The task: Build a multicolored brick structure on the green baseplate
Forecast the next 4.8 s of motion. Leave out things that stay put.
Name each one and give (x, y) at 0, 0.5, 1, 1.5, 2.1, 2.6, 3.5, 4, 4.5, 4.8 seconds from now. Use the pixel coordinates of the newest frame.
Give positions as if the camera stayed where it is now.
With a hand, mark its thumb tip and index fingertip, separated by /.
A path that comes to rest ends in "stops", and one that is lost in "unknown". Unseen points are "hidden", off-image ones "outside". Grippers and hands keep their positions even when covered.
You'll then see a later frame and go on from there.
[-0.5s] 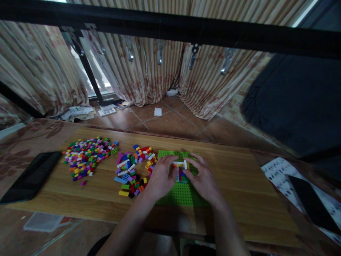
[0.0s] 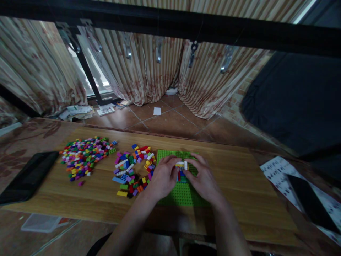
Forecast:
left hand: (177, 168)/(184, 162) (177, 170)/(187, 163) (176, 171)/(187, 164) (176, 173)/(187, 165) (176, 170)/(186, 161) (136, 147)/(137, 142) (100, 149)/(99, 145) (95, 150)/(95, 145) (96, 150)/(100, 147) (116, 161)/(120, 163)
right hand: (186, 170)/(184, 162) (185, 170)/(183, 162) (186, 171)/(185, 160) (187, 169)/(184, 161) (187, 169)/(185, 161) (196, 162)/(194, 158) (146, 189)/(143, 185) (124, 188)/(123, 181) (128, 183)/(121, 182) (137, 175)/(132, 171)

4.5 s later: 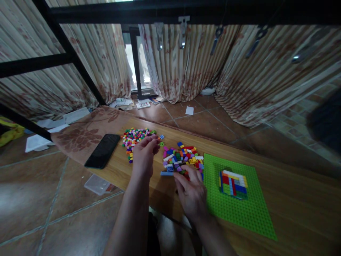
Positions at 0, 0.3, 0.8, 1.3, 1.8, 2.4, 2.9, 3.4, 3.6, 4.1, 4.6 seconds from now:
long thin white brick: (169, 157) (169, 157) (169, 157) (169, 157) (169, 157) (171, 158) (171, 152) (214, 182) (228, 185) (239, 177) (233, 174)
left hand: (158, 140)/(159, 138) (166, 153)/(168, 156) (168, 152)/(171, 152) (168, 150)/(172, 151) (165, 157)/(168, 159) (165, 161)/(168, 159) (169, 156)/(169, 159) (214, 180)/(209, 184) (225, 182)/(223, 186) (230, 175)/(231, 178) (224, 171)/(226, 168)
right hand: (178, 178)/(172, 174) (189, 173)/(183, 167) (189, 165)/(190, 156) (198, 168)/(192, 161) (199, 170)/(194, 165) (199, 170)/(194, 166) (203, 171)/(198, 166) (214, 187)/(208, 180) (228, 189)/(223, 183) (243, 182)/(236, 176) (241, 178)/(235, 173)

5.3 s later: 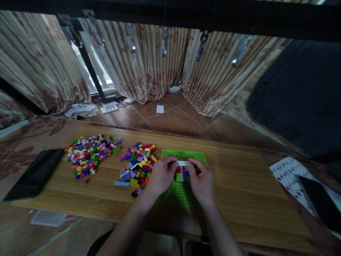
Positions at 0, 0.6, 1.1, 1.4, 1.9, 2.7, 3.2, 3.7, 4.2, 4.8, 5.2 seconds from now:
long thin white brick: (182, 164) (183, 165) (180, 165) (171, 169) (138, 174) (135, 172) stops
yellow rectangular brick: hidden hidden hidden hidden (144, 164) (145, 164) (142, 163) (147, 164) (154, 160) (180, 165) (186, 166)
left hand: (176, 163)/(181, 162) (176, 164)/(180, 162) (172, 164)/(177, 161) (146, 153)/(151, 151) (134, 155)/(138, 154) (128, 158)/(133, 158) (128, 158)/(133, 157) (130, 159)/(134, 156) (143, 155)/(147, 156) (177, 165)/(177, 161) (179, 161)/(178, 156)
right hand: (190, 163)/(187, 161) (194, 164)/(191, 160) (185, 166)/(183, 165) (175, 171)/(174, 170) (145, 171)/(142, 171) (149, 168)/(145, 163) (147, 165)/(143, 162) (153, 166)/(147, 163) (159, 163)/(154, 157) (180, 168)/(180, 159) (189, 167)/(185, 164)

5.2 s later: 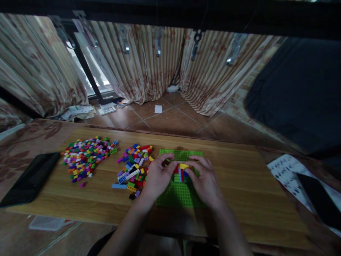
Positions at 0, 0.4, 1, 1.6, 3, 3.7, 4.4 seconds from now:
yellow rectangular brick: (184, 166) (183, 165) (183, 167) (185, 169) (185, 167) (177, 169) (183, 165)
left hand: (176, 162)/(176, 157) (175, 161)/(175, 156) (177, 166)/(183, 165) (178, 169)/(184, 166) (172, 162)/(177, 161) (172, 163)/(178, 162) (174, 163)/(176, 158)
right hand: (187, 167)/(183, 165) (187, 166)/(184, 163) (183, 171)/(185, 174) (187, 175)/(188, 174) (185, 172)/(185, 163) (181, 173)/(177, 169) (193, 165)/(192, 160)

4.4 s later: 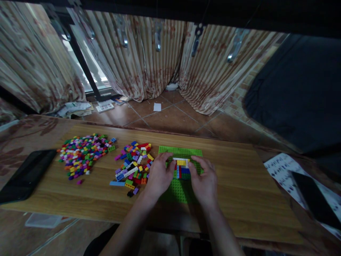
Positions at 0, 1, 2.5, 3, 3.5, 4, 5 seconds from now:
short white brick: hidden hidden (101, 171) (101, 171) hidden hidden (180, 167)
left hand: (173, 161)/(174, 156) (175, 159)/(178, 157) (129, 164)/(133, 163) (127, 172)/(133, 169) (141, 160)/(142, 156) (141, 160)/(139, 154) (168, 164)/(169, 157)
right hand: (192, 163)/(190, 158) (185, 159)/(186, 158) (194, 158)/(194, 157) (192, 159)/(192, 158) (193, 159)/(193, 159) (199, 159)/(197, 158) (185, 167)/(182, 168)

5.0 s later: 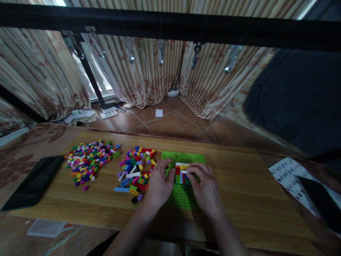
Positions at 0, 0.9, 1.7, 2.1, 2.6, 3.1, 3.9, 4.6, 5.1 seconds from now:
long thin white brick: (133, 175) (133, 175) (133, 175) (133, 175) (133, 175) (133, 175) (134, 175) (167, 169) (161, 168)
left hand: (172, 169)/(172, 162) (179, 166)/(177, 162) (180, 167)/(177, 163) (162, 157)/(163, 155) (131, 155)/(134, 152) (130, 164)/(136, 162) (128, 179)/(133, 177) (165, 173)/(165, 174) (156, 169)/(160, 171)
right hand: (188, 172)/(186, 173) (193, 168)/(192, 164) (189, 167)/(189, 164) (204, 163)/(200, 162) (186, 172)/(189, 159) (188, 172)/(187, 164) (187, 173)/(185, 164) (186, 173)/(183, 165) (186, 173)/(183, 165)

